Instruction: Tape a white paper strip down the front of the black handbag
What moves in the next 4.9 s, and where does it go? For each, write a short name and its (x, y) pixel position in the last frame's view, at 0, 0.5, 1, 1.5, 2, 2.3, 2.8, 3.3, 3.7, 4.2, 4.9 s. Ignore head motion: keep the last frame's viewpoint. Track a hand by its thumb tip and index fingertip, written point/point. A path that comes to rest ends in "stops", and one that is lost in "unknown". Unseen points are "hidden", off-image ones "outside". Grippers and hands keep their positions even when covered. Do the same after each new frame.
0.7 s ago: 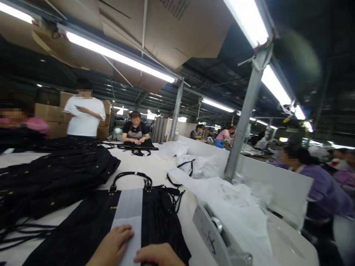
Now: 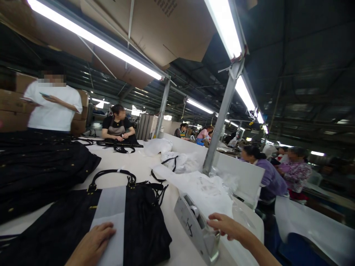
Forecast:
white paper strip: (109, 223) (110, 224) (110, 226) (108, 229) (107, 237) (107, 230) (107, 228) (108, 228) (109, 227) (109, 227) (109, 230)
grey tape dispenser: (196, 228) (190, 223) (188, 216) stops
piece of clear tape: hidden hidden (196, 213) (198, 216) (150, 216) (120, 216) (120, 216) (121, 216) (123, 215) (123, 217) hidden
left hand: (106, 237)/(116, 231) (105, 238)/(116, 232) (104, 238)/(116, 234) (105, 237)/(116, 233) (104, 243)/(117, 238) (104, 243)/(115, 239) (106, 243)/(122, 221) (111, 239)/(121, 228) (111, 239)/(123, 224) (111, 239)/(122, 225) (101, 239)/(112, 237)
right hand: (212, 225)/(210, 221) (204, 242)/(202, 212) (198, 215)/(199, 222) (204, 221)/(207, 224) unknown

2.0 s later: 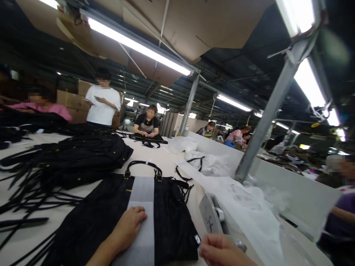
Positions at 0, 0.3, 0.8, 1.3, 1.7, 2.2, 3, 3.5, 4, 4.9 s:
white paper strip: (140, 218) (139, 212) (140, 210) (140, 210) (141, 210) (141, 210) (141, 213) (140, 215) (140, 218) (140, 206)
piece of clear tape: (177, 210) (150, 203) (149, 203) (150, 203) (151, 203) (151, 204) hidden hidden hidden hidden
piece of clear tape: hidden hidden hidden hidden hidden hidden (232, 226) (234, 226) (189, 248) (130, 203)
left hand: (138, 222)/(147, 221) (137, 223)/(146, 222) (139, 223)/(151, 208) (142, 221)/(150, 213) (142, 221)/(151, 211) (142, 220)/(151, 211) (135, 218)/(143, 219) (136, 216)/(143, 218) (133, 231)/(143, 219) (142, 233)/(146, 215)

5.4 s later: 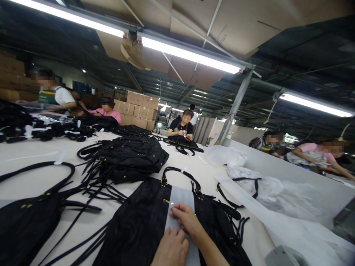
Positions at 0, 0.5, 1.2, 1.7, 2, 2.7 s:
piece of clear tape: (172, 209) (171, 210) (173, 211) (173, 216) (174, 216) (174, 214)
left hand: (186, 256)/(186, 249) (184, 261)/(187, 238) (186, 248)/(187, 249) (187, 264)/(190, 234) (184, 263)/(187, 243) (186, 262)/(185, 245)
right hand: (172, 208)/(173, 211) (170, 209)/(172, 213) (172, 207)/(173, 212) (173, 206)/(173, 212) (176, 206)/(178, 201) (175, 207)/(176, 198)

